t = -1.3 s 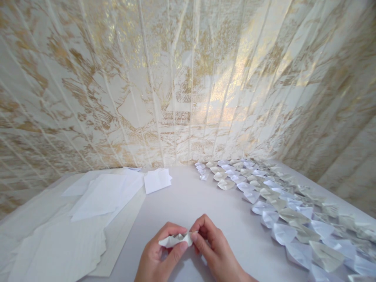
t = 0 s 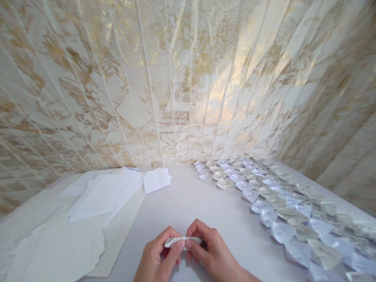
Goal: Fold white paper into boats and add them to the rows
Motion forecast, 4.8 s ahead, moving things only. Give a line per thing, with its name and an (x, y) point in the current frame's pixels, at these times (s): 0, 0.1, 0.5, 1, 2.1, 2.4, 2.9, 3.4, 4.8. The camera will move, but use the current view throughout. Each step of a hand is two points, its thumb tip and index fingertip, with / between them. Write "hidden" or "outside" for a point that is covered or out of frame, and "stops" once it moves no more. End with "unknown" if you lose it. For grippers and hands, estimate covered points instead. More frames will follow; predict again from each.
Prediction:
off-white folded paper boat: (183, 242) (184, 242) (184, 242) (184, 242) (185, 242) (185, 241) (184, 241) (185, 240) (179, 235)
left hand: (186, 238)/(182, 255) (187, 238)/(184, 255) (181, 233)/(182, 252) (185, 236)/(183, 252) (184, 236)/(180, 256) (184, 235)/(180, 254) (186, 235)/(182, 251) (185, 234)/(181, 253) (176, 231)/(181, 228)
right hand: (183, 241)/(189, 246) (183, 241)/(189, 246) (183, 241)/(189, 247) (182, 241)/(188, 250) (183, 246)/(190, 254) (182, 247)/(188, 254) (182, 247)/(187, 255) (181, 248)/(187, 256) (191, 229)/(191, 233)

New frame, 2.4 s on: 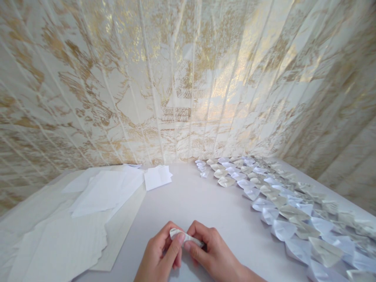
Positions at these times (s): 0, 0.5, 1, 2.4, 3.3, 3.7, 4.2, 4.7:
off-white folded paper boat: (186, 237) (186, 237) (186, 236) (180, 231) (191, 234) (186, 239) (218, 208) (232, 191)
left hand: (185, 231)/(181, 250) (187, 231)/(183, 247) (186, 231)/(182, 248) (177, 227)/(182, 224) (185, 235)/(185, 220) (182, 241)/(183, 240) unknown
right hand: (183, 243)/(189, 250) (183, 243)/(188, 251) (183, 244)/(188, 252) (192, 225)/(192, 230) (205, 230)/(194, 219) (204, 238)/(187, 221) (231, 200)/(218, 192) (242, 185)/(234, 178)

